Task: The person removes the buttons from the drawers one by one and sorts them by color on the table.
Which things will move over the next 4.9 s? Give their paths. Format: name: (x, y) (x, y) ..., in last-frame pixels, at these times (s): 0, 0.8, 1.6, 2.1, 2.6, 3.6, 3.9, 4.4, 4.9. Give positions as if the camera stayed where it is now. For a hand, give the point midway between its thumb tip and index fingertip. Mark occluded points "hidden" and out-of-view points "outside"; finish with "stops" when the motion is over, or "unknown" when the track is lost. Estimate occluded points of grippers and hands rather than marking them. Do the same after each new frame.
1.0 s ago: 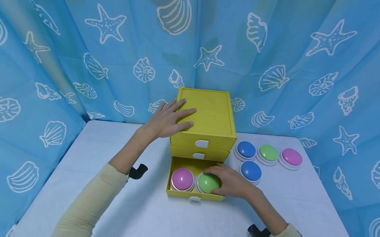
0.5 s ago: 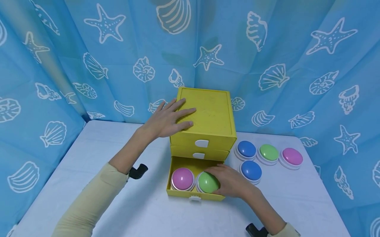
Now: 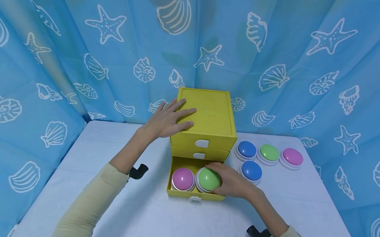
green button with white base: (208, 179) (225, 174) (261, 174) (275, 173) (280, 176) (275, 175) stops
right hand: (209, 177) (226, 171) (259, 170) (273, 169) (277, 171) (272, 170) (272, 170) (271, 169) (259, 164)

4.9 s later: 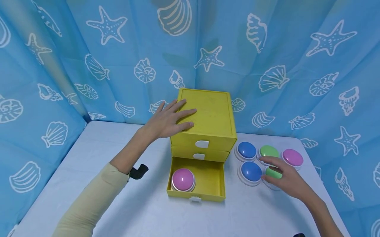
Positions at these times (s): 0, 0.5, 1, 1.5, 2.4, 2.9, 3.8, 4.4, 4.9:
pink button with white base: (183, 180) (183, 180) (183, 180) (183, 180) (183, 180) (184, 180) (195, 177) (211, 173) (234, 172)
right hand: (259, 165) (232, 170) (206, 173) (192, 177) (184, 177) (183, 177) (195, 174) (210, 171) (233, 169)

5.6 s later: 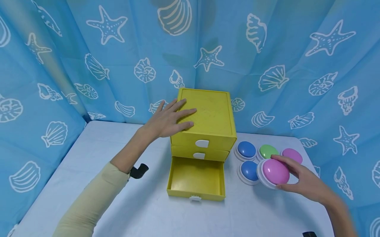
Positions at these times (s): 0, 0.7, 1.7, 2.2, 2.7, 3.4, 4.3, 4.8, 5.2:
pink button with white base: (274, 172) (300, 175) (305, 182) (303, 182) stops
right hand: (272, 169) (297, 170) (302, 177) (299, 176) (298, 175) (300, 168) (255, 174) (222, 191) (207, 199)

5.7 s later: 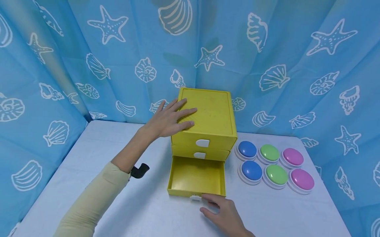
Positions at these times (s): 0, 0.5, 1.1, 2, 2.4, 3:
yellow drawer with white handle: (197, 180) (198, 178) (198, 174) (199, 168) (198, 164) (198, 163)
right hand: (202, 199) (203, 196) (203, 186) (203, 173) (203, 167) (203, 163)

